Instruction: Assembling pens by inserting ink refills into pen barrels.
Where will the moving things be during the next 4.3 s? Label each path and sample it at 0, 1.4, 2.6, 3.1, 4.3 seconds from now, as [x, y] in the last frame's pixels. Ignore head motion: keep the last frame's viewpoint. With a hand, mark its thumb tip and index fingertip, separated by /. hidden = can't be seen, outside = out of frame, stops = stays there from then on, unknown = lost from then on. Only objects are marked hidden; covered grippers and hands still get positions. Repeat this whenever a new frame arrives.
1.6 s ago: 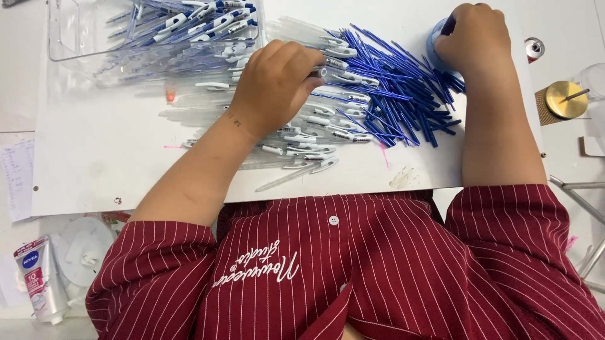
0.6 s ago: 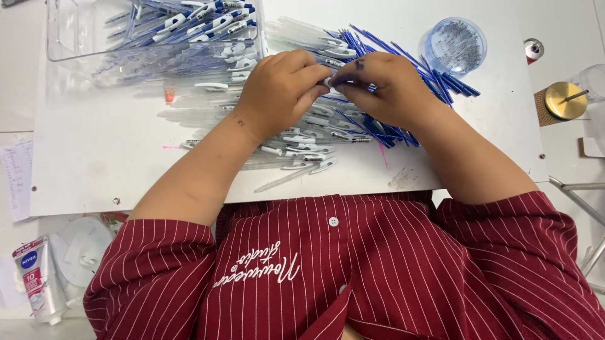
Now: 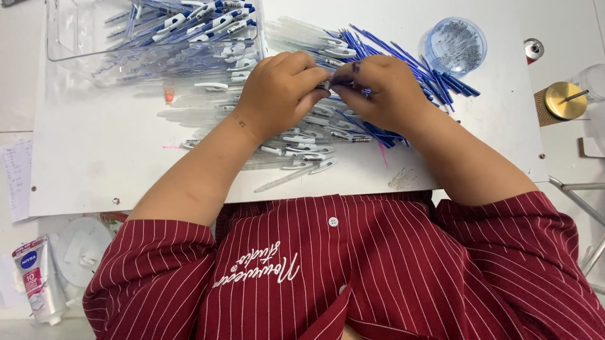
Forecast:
clear pen barrel with white clip: [325, 83] [316, 71] [304, 55] [318, 71] [332, 76]
thin blue ink refill: hidden [370, 56] [358, 43] hidden hidden
left hand: [326, 92]/[326, 79] [323, 79]/[320, 66] [312, 61]/[310, 49] [320, 77]/[323, 66] [324, 85]/[338, 68]
right hand: [338, 87]/[342, 82] [374, 60]/[379, 57] [400, 32]/[399, 32] [371, 67]/[368, 37] [348, 82]/[351, 69]

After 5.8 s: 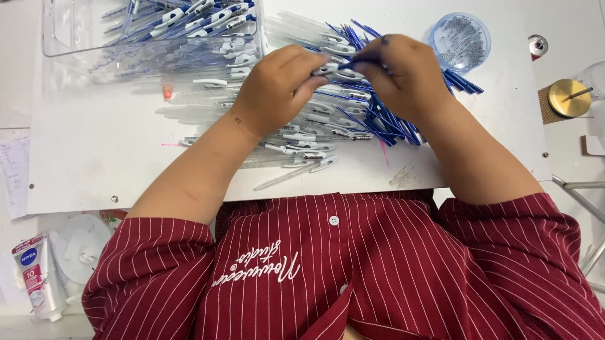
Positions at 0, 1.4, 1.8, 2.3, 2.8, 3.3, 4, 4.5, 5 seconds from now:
clear pen barrel with white clip: hidden hidden hidden hidden hidden [326, 89] [334, 60] [334, 59] [332, 52]
left hand: [328, 82]/[330, 62] [328, 81]/[329, 67] [216, 19]/outside [313, 96]/[314, 79] [312, 94]/[313, 83] [310, 93]/[305, 87] [304, 76]/[314, 70] [302, 71]/[316, 70] [301, 70]/[314, 65]
right hand: [355, 68]/[354, 62] [345, 77]/[342, 75] [408, 21]/[401, 4] [393, 24]/[397, 24] [412, 16]/[419, 18] [448, 22]/[452, 20] [440, 11]/[442, 1] [395, 38]/[386, 37] [382, 41]/[381, 38]

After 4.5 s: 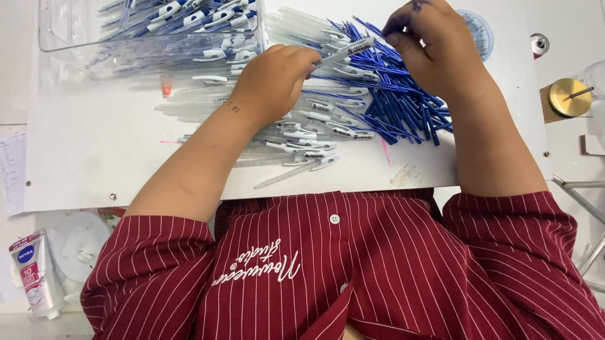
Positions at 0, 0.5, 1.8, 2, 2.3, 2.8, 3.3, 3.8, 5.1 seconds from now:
clear pen barrel with white clip: [336, 56] [333, 49] [328, 44] [333, 51] [331, 40] [331, 46] [334, 46] [339, 53] [337, 54]
thin blue ink refill: hidden hidden hidden [380, 30] [330, 41] [326, 50] [327, 51] [331, 57] [328, 58]
dark blue pen plunger: hidden hidden hidden hidden hidden [400, 71] [406, 38] [395, 32] [386, 33]
left hand: [303, 68]/[316, 67] [302, 67]/[314, 62] [289, 66]/[308, 59] [302, 65]/[313, 62] [306, 59]/[311, 53] [306, 64]/[309, 59] [310, 65]/[313, 60] [311, 67]/[320, 59] [312, 71]/[312, 66]
right hand: [397, 35]/[388, 34] [384, 38]/[383, 35] unknown

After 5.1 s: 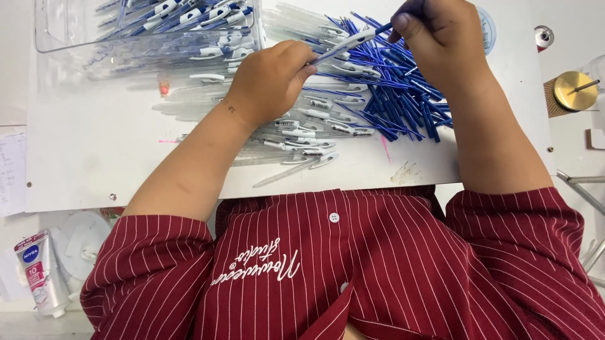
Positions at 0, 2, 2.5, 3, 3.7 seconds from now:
right hand: [401, 18]/[399, 24] outside unknown

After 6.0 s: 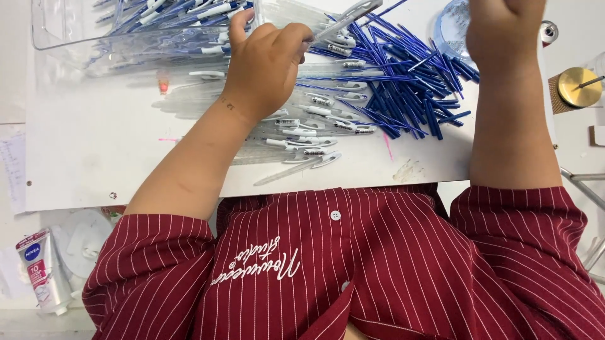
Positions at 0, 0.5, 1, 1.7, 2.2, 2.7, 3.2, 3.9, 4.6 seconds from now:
clear pen barrel with white clip: [338, 25] [338, 25] [340, 27] [340, 28] [343, 36] [342, 32] [342, 34] [342, 29] [347, 43]
thin blue ink refill: hidden [338, 25] [332, 32] [331, 33] [333, 41] [332, 38] [332, 39] [331, 35] [337, 47]
dark blue pen plunger: hidden hidden hidden [405, 4] [396, 22] [404, 9] [407, 11] [402, 5] [395, 27]
left hand: [285, 52]/[306, 49] [282, 53]/[305, 49] [285, 51]/[305, 51] [291, 49]/[306, 50] [283, 55]/[306, 55] [290, 50]/[307, 51] [289, 52]/[306, 52] [295, 45]/[307, 47] [309, 55]/[310, 61]

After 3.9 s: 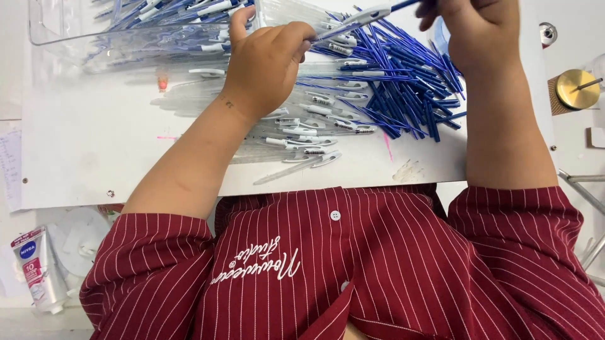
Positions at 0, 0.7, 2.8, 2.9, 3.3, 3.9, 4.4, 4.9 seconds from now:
clear pen barrel with white clip: [344, 27] [349, 41] hidden hidden hidden hidden hidden hidden
clear pen barrel with white clip: [326, 67] [326, 67] [325, 68] [321, 69] [318, 64] [331, 43] [333, 42] [328, 24]
thin blue ink refill: [333, 33] [339, 46] hidden hidden hidden hidden hidden hidden
dark blue pen plunger: [406, 4] [397, 26] hidden hidden hidden hidden hidden hidden
left hand: [297, 43]/[309, 44] [311, 53]/[311, 59] [298, 71]/[297, 74] [299, 74]/[294, 71] [284, 67]/[294, 67] [310, 54]/[312, 47] [308, 53]/[318, 50] [307, 46]/[307, 45]
right hand: outside [404, 1]/[396, 24] unknown

